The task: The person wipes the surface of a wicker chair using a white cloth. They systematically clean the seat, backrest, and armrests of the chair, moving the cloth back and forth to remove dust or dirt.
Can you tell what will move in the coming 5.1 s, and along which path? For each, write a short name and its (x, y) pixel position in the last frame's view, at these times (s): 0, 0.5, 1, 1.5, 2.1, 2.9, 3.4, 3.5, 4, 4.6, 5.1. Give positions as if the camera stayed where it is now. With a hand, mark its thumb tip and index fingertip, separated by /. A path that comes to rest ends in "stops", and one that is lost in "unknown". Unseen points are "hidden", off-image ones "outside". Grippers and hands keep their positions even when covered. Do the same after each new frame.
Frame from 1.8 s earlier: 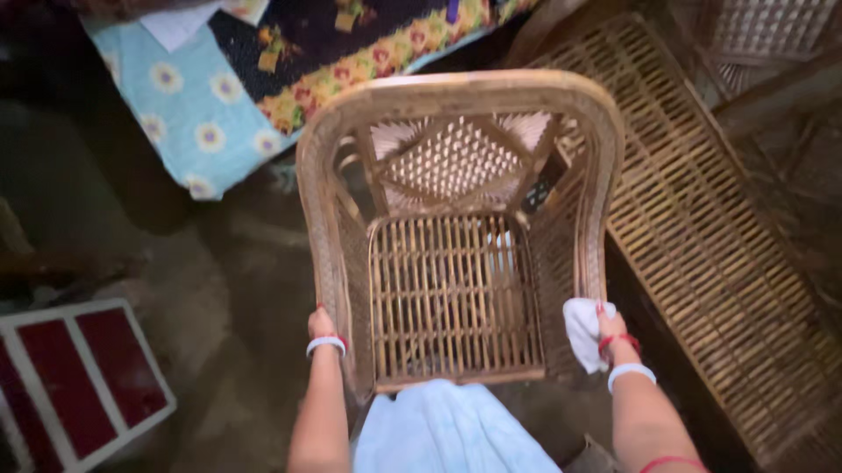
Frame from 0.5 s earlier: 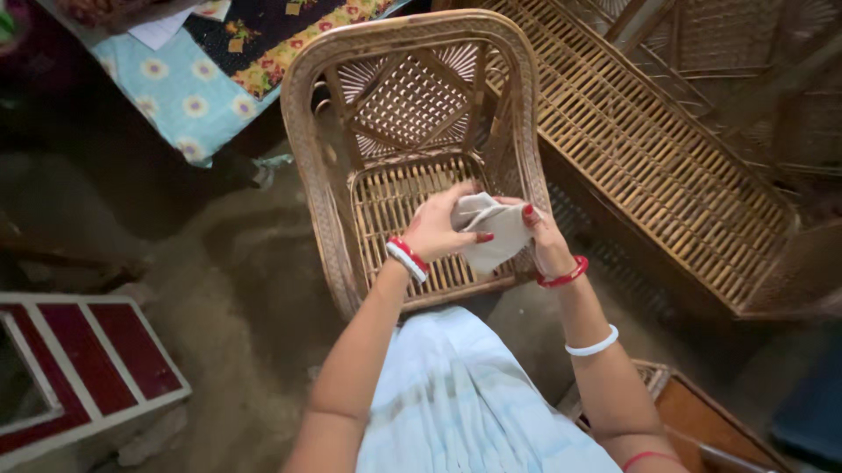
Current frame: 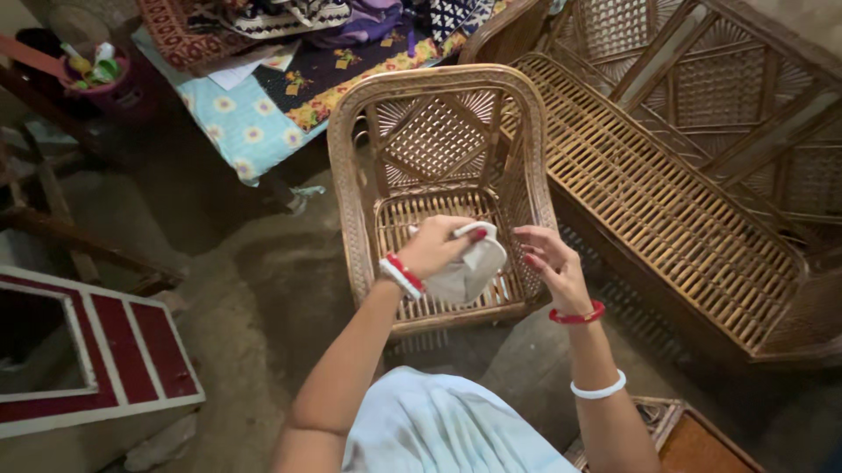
white cloth: (470, 265) (426, 242) (405, 240) (409, 236) (464, 285) (402, 255) (414, 329) (414, 336) (396, 252) (421, 309) (400, 235)
left hand: (479, 235)/(483, 233) (384, 191)/(375, 195) (404, 203)/(417, 191) (355, 211)/(353, 207) (426, 362)/(427, 344) (393, 275)/(384, 264) (406, 294)/(386, 276) (404, 298)/(385, 280) (390, 267)/(382, 253) (410, 328)/(401, 307) (393, 259)/(379, 240)
right hand: (522, 258)/(518, 231) (477, 246)/(477, 237) (439, 236)/(432, 189) (471, 245)/(435, 223) (461, 306)/(456, 282) (388, 259)/(418, 236) (402, 334)/(425, 310) (400, 344)/(425, 317) (388, 254)/(405, 230) (407, 330)/(410, 309) (387, 255)/(391, 233)

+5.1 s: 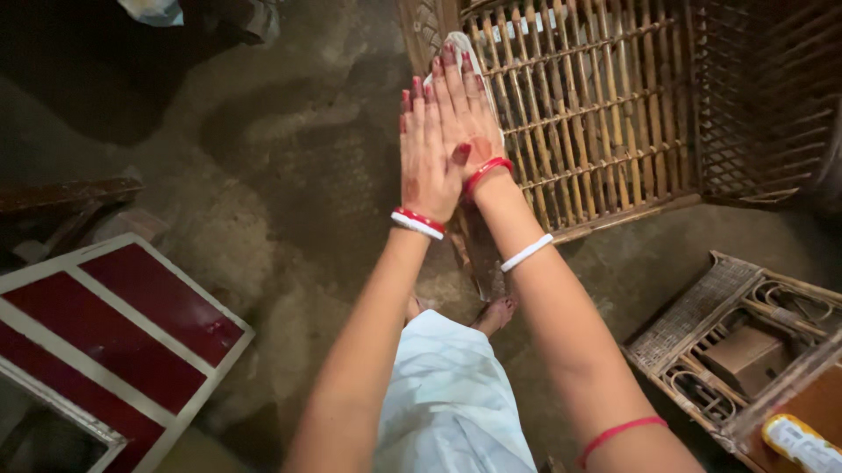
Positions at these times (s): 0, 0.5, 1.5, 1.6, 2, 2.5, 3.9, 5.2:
white cloth: (460, 63) (478, 197) (459, 129) (456, 111) outside outside (438, 64) (501, 273)
left hand: (471, 145)/(427, 90) (495, 262)/(454, 213) (507, 188)/(454, 153) (503, 173)/(452, 140) (465, 22)/outside outside (465, 114)/(404, 87) (526, 312)/(464, 275)
right hand: (434, 110)/(440, 60) (467, 250)/(468, 207) (460, 188)/(448, 143) (457, 174)/(446, 127) (419, 23)/outside outside (424, 106)/(439, 45) (471, 278)/(525, 261)

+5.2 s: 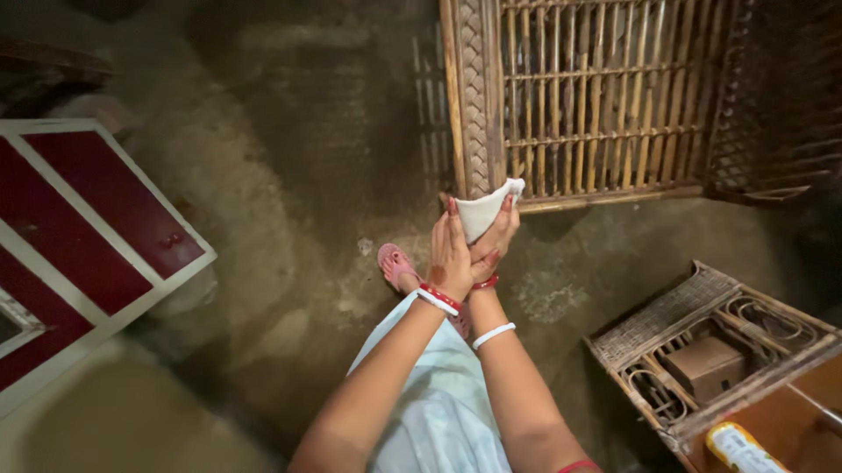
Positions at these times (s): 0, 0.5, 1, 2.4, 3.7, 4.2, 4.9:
white cloth: (484, 210) (487, 218) (493, 31) (479, 238) (468, 208) (447, 21) outside
left hand: (501, 254)/(448, 203) (500, 252)/(453, 205) (514, 93)/(487, 38) (485, 285)/(444, 237) (448, 227)/(451, 211) (406, 65)/(429, 48) outside
right hand: (453, 212)/(511, 200) (462, 215)/(512, 200) (469, 69)/(495, 21) (446, 225)/(480, 200) (445, 236)/(469, 202) (414, 59)/outside outside

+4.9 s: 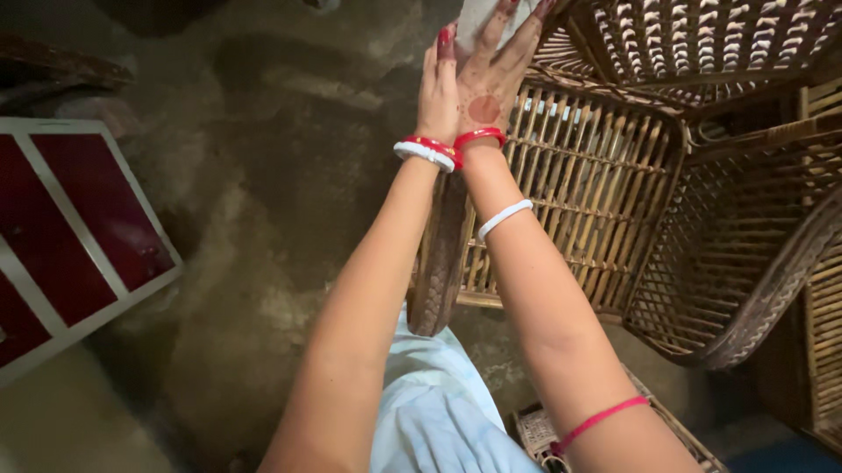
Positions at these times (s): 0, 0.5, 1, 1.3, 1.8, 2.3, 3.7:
white cloth: (489, 24) (457, 146) (431, 292) (430, 326) (454, 189) (456, 73) outside
left hand: (452, 60)/(448, 28) (419, 169)/(434, 154) (399, 292)/(420, 283) (405, 316)/(419, 305) (428, 242)/(422, 208) (438, 147)/(420, 110) outside
right hand: (455, 41)/(512, 5) (421, 165)/(471, 130) (403, 302)/(447, 286) (405, 325)/(444, 325) (427, 209)/(478, 185) (427, 91)/(490, 61) outside

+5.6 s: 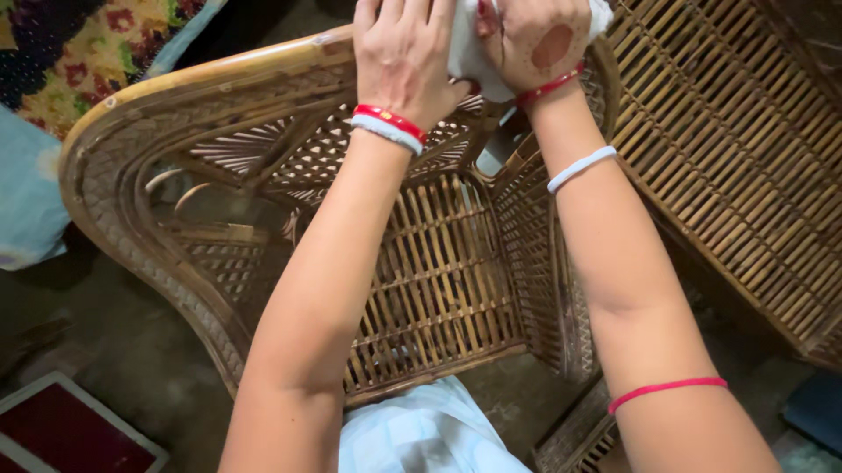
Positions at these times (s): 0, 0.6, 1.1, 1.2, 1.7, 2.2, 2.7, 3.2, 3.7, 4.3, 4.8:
white cloth: (493, 53) (547, 64) (571, 147) (575, 138) (498, 41) (548, 60) (569, 185) (562, 69) (494, 49) (573, 110) (564, 173)
left hand: (464, 80)/outside (450, 71)/outside (455, 74)/outside (457, 74)/outside (445, 70)/outside (457, 83)/(442, 2) (461, 77)/outside (459, 79)/outside (443, 65)/(436, 7) (453, 79)/(436, 4) (455, 73)/outside
right hand: (487, 5)/(502, 12) (518, 72)/(595, 6) (561, 134)/(627, 104) (565, 126)/(628, 94) (462, 78)/outside (516, 72)/(574, 7) (570, 165)/(615, 152) (534, 73)/(591, 18) (446, 88)/outside (555, 99)/(614, 76) (565, 151)/(617, 133)

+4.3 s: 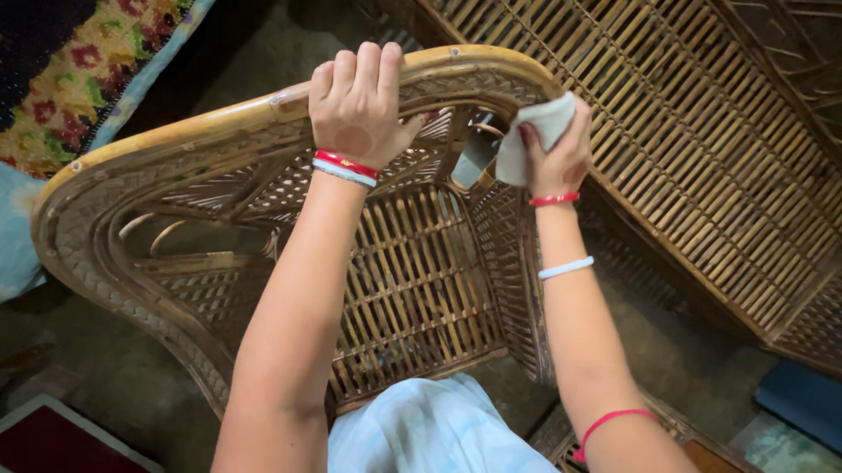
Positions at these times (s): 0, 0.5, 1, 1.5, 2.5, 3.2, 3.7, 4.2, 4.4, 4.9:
white cloth: (535, 131) (533, 189) (490, 80) (388, 98) (216, 169) (285, 142) (134, 197) (121, 236) (149, 261) (91, 236)
left hand: (417, 111)/(394, 47) (419, 106)/(390, 37) (415, 109)/(389, 41) (277, 181)/(178, 92) (175, 208)/(90, 186) (193, 211)/(97, 190) (203, 271)/(64, 282) (233, 297)/(157, 311) (233, 296)/(164, 310) (226, 300)/(172, 315)
right hand: (518, 123)/(571, 98) (532, 169)/(580, 149) (467, 98)/(501, 26) (362, 131)/(356, 66) (204, 198)/(163, 139) (267, 164)/(249, 119) (133, 231)/(77, 185) (150, 301)/(109, 265) (187, 324)/(156, 298) (92, 288)/(73, 242)

